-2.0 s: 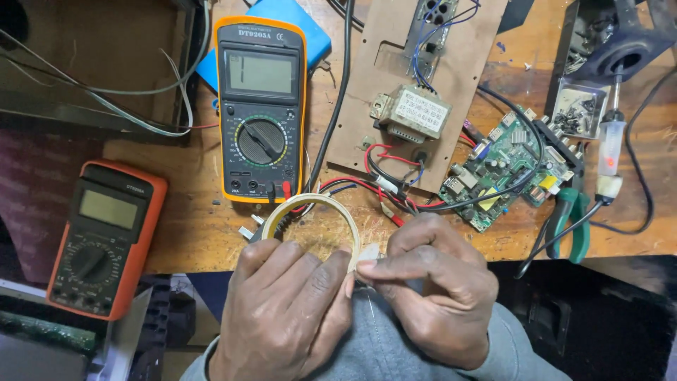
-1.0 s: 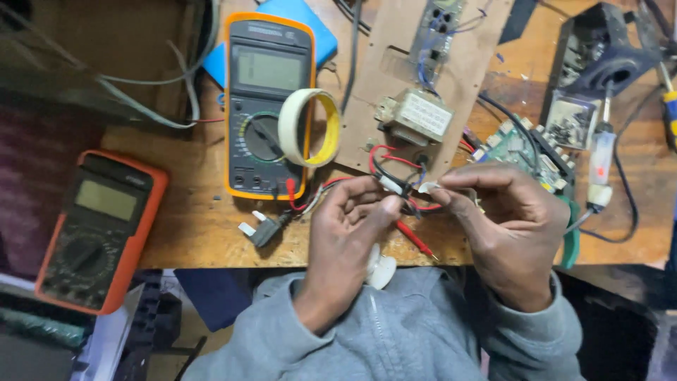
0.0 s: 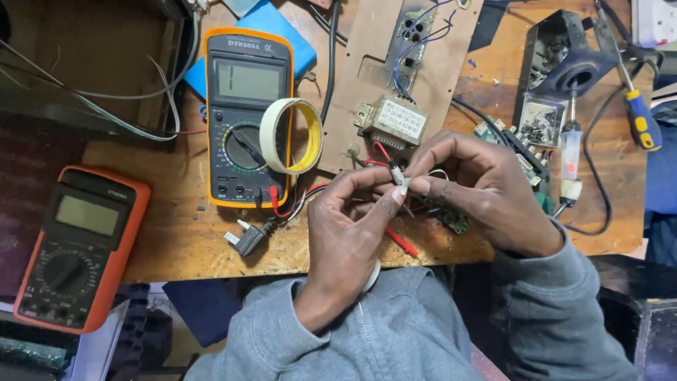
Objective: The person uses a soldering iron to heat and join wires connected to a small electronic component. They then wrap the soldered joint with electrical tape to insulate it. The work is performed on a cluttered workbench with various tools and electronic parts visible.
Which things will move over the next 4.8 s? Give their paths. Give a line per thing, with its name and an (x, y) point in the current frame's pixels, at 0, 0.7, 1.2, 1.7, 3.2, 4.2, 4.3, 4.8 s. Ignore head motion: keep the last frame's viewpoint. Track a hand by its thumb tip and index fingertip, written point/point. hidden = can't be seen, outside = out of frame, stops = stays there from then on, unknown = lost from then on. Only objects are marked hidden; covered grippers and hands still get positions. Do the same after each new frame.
short strip of masking tape: (406, 184) (404, 170) (394, 171) (387, 177) (376, 194) stops
red and black spliced wires: (397, 176) (387, 173) (385, 169) (383, 172) (372, 185) (367, 185) stops
left hand: (402, 190)/(395, 176) (396, 190)/(391, 179) (390, 191)/(386, 176) (391, 190)/(391, 155) (369, 187)/(365, 186) (362, 196)/(364, 179) (357, 193)/(364, 178) (359, 199)/(367, 186)
right hand: (414, 182)/(415, 178) (402, 184)/(421, 129) (399, 178)/(407, 174) (399, 181)/(397, 181) (376, 197)/(381, 199) (384, 186)/(390, 188) (391, 184)/(390, 190) (388, 179)/(391, 195)

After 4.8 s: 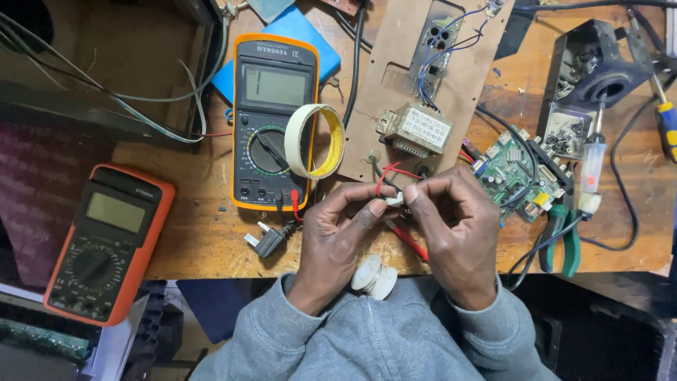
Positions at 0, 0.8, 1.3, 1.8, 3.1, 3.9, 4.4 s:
short strip of masking tape: (395, 199) (393, 200) (394, 201) hidden (389, 175) (398, 175) hidden
red and black spliced wires: (389, 194) (388, 191) (383, 193) (391, 202) (391, 182) (399, 182) (430, 177)
left hand: (382, 205)/(389, 193) (386, 207)/(384, 193) (389, 206)/(389, 187) (391, 198)/(385, 188) (417, 206)/(379, 177) (416, 199)/(377, 179) (441, 184)/(448, 158)
right hand: (411, 186)/(413, 202) (403, 187)/(419, 180) (398, 202)/(394, 192) (480, 197)/(481, 193) (438, 191)/(428, 183) (427, 206)/(435, 179) (447, 179)/(469, 167)

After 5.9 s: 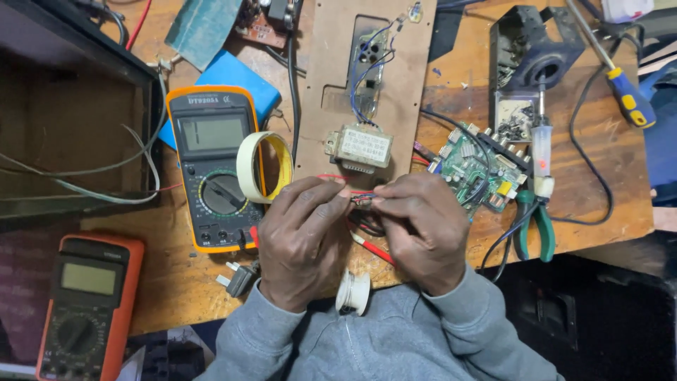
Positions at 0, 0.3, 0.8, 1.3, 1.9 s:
red and black spliced wires: (361, 199) (361, 203) (363, 214) stops
thin blue wires: (358, 87) (358, 87) (358, 87) (383, 91) (387, 108)
left hand: (336, 206)/(351, 195) (351, 209)/(352, 201) (365, 29)/outside (401, 70)/(439, 17) (399, 104)/(395, 109)
right hand: (377, 199)/(376, 205) (373, 207)/(375, 213) (439, 147)/(445, 140) (401, 85)/(426, 60) (449, 96)/(443, 89)

